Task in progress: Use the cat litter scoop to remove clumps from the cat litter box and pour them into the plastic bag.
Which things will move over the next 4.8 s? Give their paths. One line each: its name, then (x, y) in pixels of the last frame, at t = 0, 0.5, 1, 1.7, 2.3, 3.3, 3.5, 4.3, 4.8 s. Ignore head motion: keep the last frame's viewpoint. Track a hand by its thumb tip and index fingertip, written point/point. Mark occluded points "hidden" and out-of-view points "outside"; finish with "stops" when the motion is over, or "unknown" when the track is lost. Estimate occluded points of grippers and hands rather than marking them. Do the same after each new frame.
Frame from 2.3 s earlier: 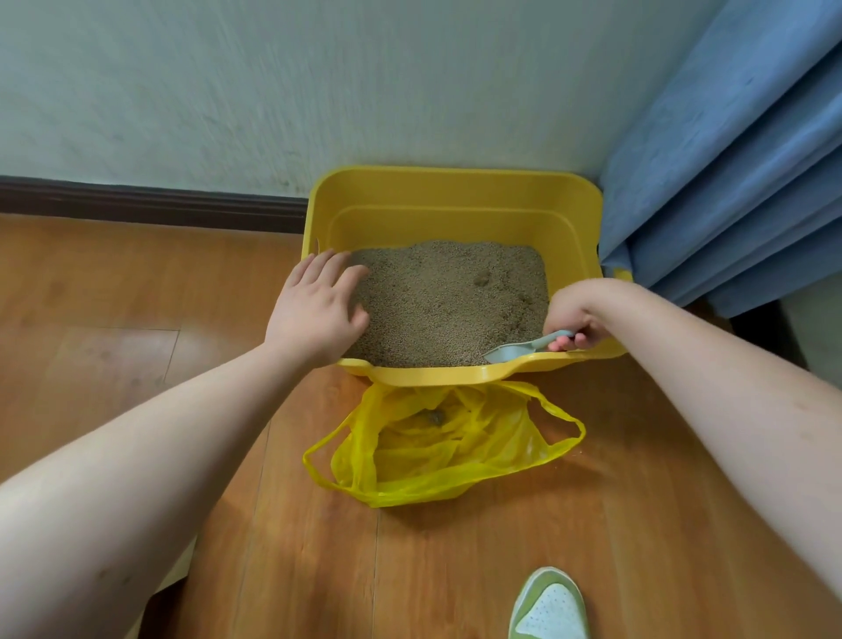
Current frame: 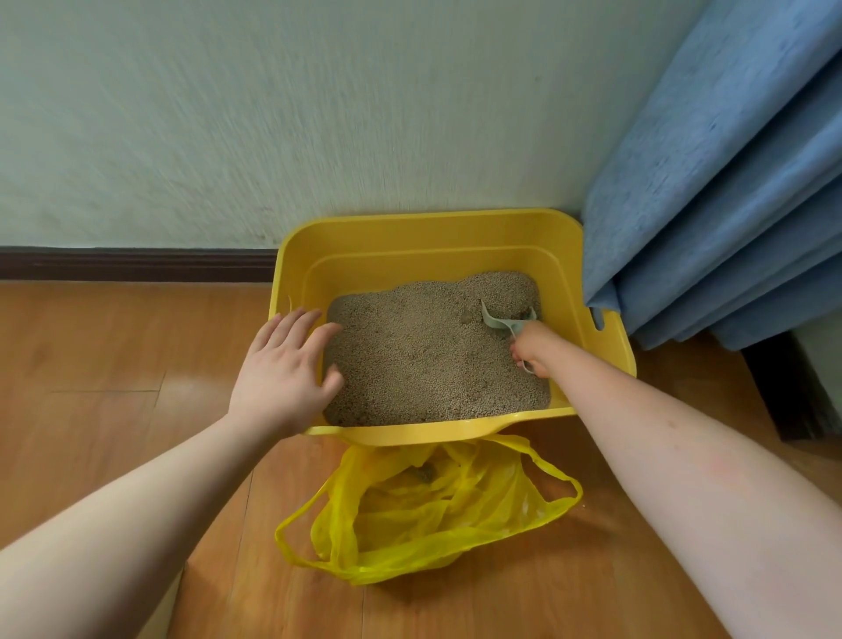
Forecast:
light blue litter scoop: (507, 323) (512, 319) (518, 315) (509, 313) (436, 453) (439, 505) (442, 503) (480, 370) (461, 375)

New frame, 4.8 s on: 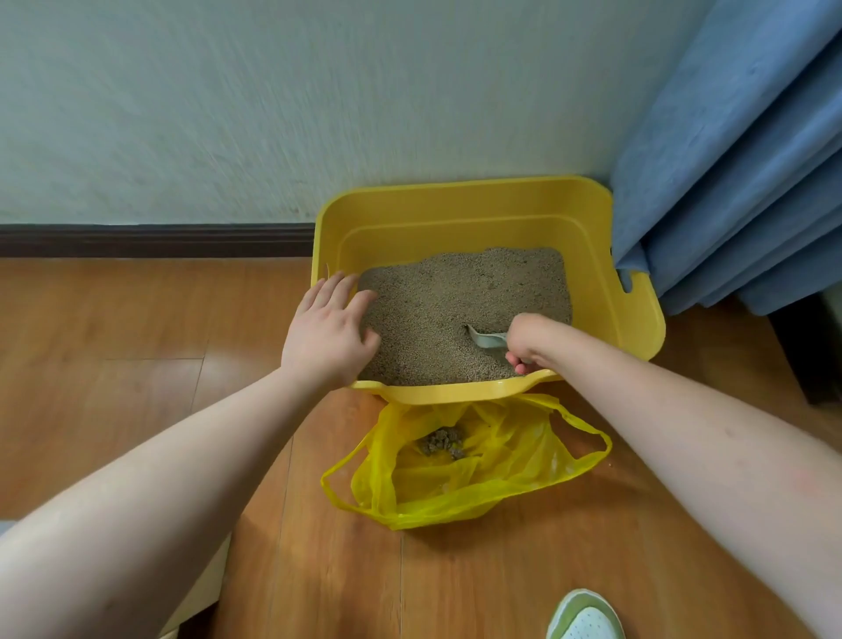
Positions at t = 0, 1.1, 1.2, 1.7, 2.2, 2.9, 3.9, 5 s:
light blue litter scoop: (491, 340) (500, 276) (505, 273) (517, 265) (531, 266) (472, 382) (474, 450) (472, 368)
left hand: (371, 327)/(370, 292) (369, 329)/(366, 297) (369, 328)/(366, 298) (370, 327)/(368, 294) (369, 326)/(369, 291) (370, 325)/(368, 286) (372, 326)/(370, 290) (354, 313)/(347, 266)
right hand: (515, 347)/(509, 354) (508, 315)/(508, 313) (512, 314)/(513, 310) (540, 304)/(530, 301) (558, 296)/(545, 305) (517, 407)/(514, 423) (505, 478)/(499, 479) (502, 392)/(490, 406)

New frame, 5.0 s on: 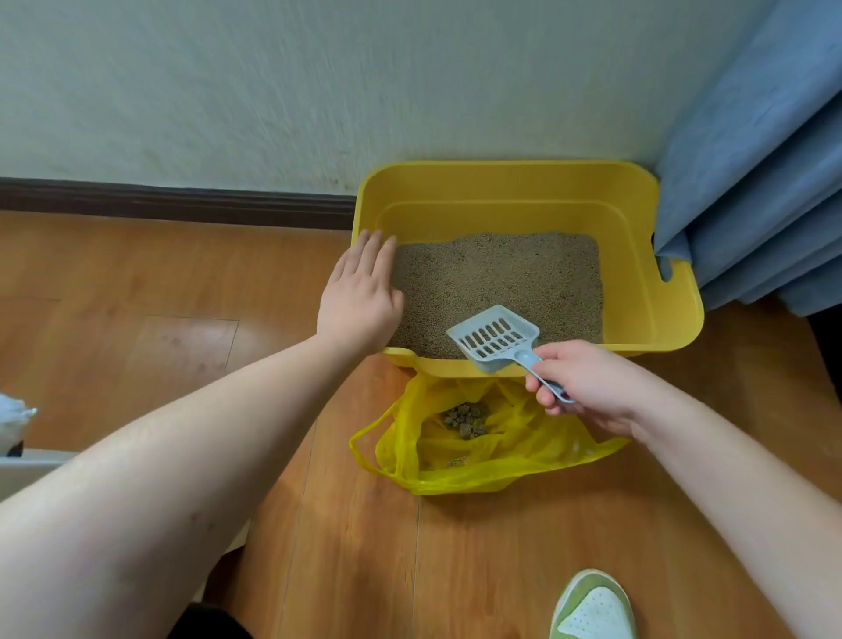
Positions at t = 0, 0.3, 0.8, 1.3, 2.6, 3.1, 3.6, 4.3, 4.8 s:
light blue litter scoop: (505, 343) (482, 329) (460, 334) (420, 337) (446, 282) (455, 274) (449, 266) (477, 295) (489, 413)
right hand: (533, 367)/(521, 380) (509, 318)/(511, 332) (480, 323)/(486, 335) (439, 351)/(421, 350) (447, 303)/(447, 306) (458, 296)/(456, 299) (462, 303)/(460, 305) (502, 328)/(496, 350) (527, 450)/(524, 458)

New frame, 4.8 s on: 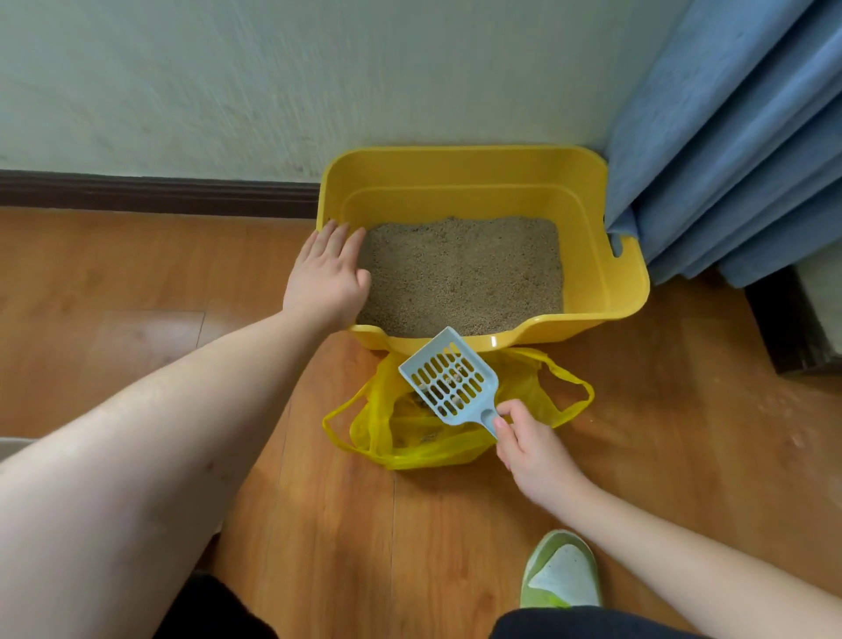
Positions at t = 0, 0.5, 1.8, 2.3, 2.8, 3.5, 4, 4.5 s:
light blue litter scoop: (457, 386) (460, 421) (479, 299) (494, 291) (465, 278) (472, 280) stops
yellow plastic bag: (434, 422) (434, 422) (434, 422) (434, 422) (434, 422) (434, 422) (434, 422) (457, 409)
left hand: (359, 264)/(357, 226) (359, 264)/(358, 228) (362, 265)/(360, 227) (361, 264)/(359, 229) (362, 264)/(360, 230) (361, 273)/(359, 229) (348, 304)/(304, 278) (386, 421)/(362, 413)
right hand: (493, 418)/(490, 426) (493, 436)/(486, 450) (528, 313)/(532, 336) (526, 281)/(527, 288) (486, 272)/(490, 279) (537, 268)/(524, 277) (544, 364)/(539, 367) (545, 382)/(548, 374)

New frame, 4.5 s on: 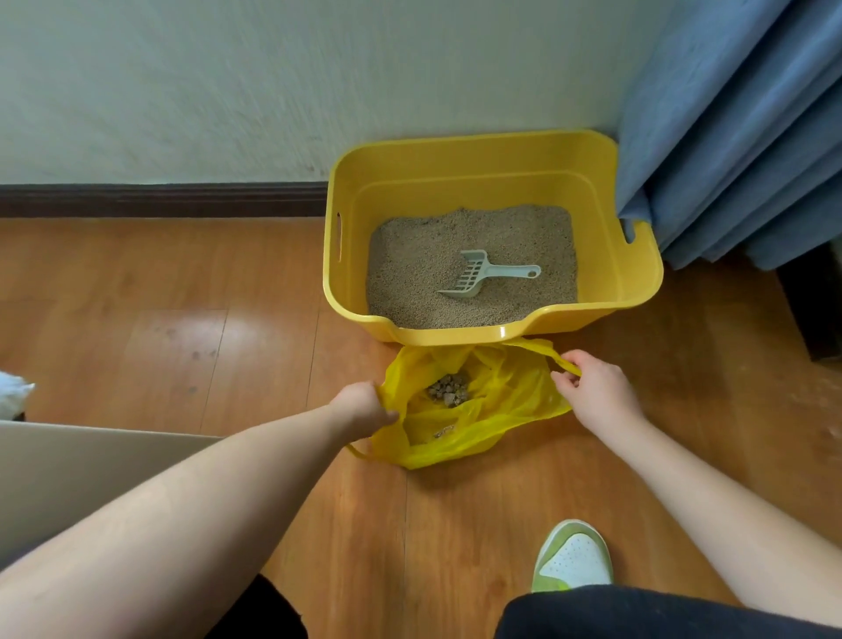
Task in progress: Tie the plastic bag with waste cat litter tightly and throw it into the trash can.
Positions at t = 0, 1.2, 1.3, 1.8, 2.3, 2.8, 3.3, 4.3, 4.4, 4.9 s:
yellow plastic bag: (463, 399) (449, 424) (438, 438) hidden hidden hidden hidden hidden hidden hidden
left hand: (397, 412)/(375, 404) (394, 508)/(407, 525) (394, 507)/(398, 517) unknown
right hand: (554, 372)/(558, 363) (557, 454)/(533, 453) (562, 446)/(533, 441) unknown

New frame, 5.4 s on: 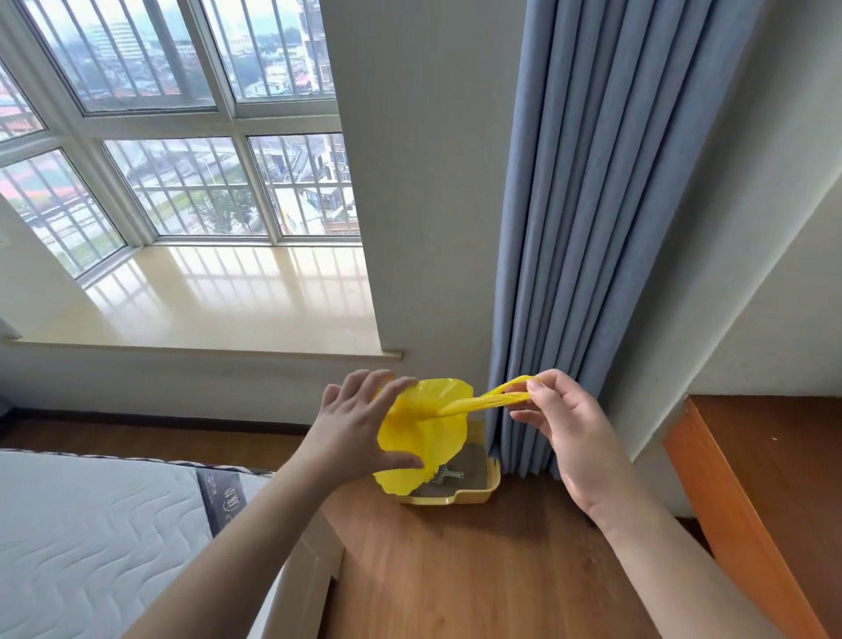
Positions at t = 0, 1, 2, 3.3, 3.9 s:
yellow plastic bag: (424, 430) (267, 568) hidden hidden hidden
left hand: (421, 459)/(409, 380) (275, 534)/(284, 507) unknown
right hand: (529, 382)/(514, 399) (269, 555)/(303, 494) unknown

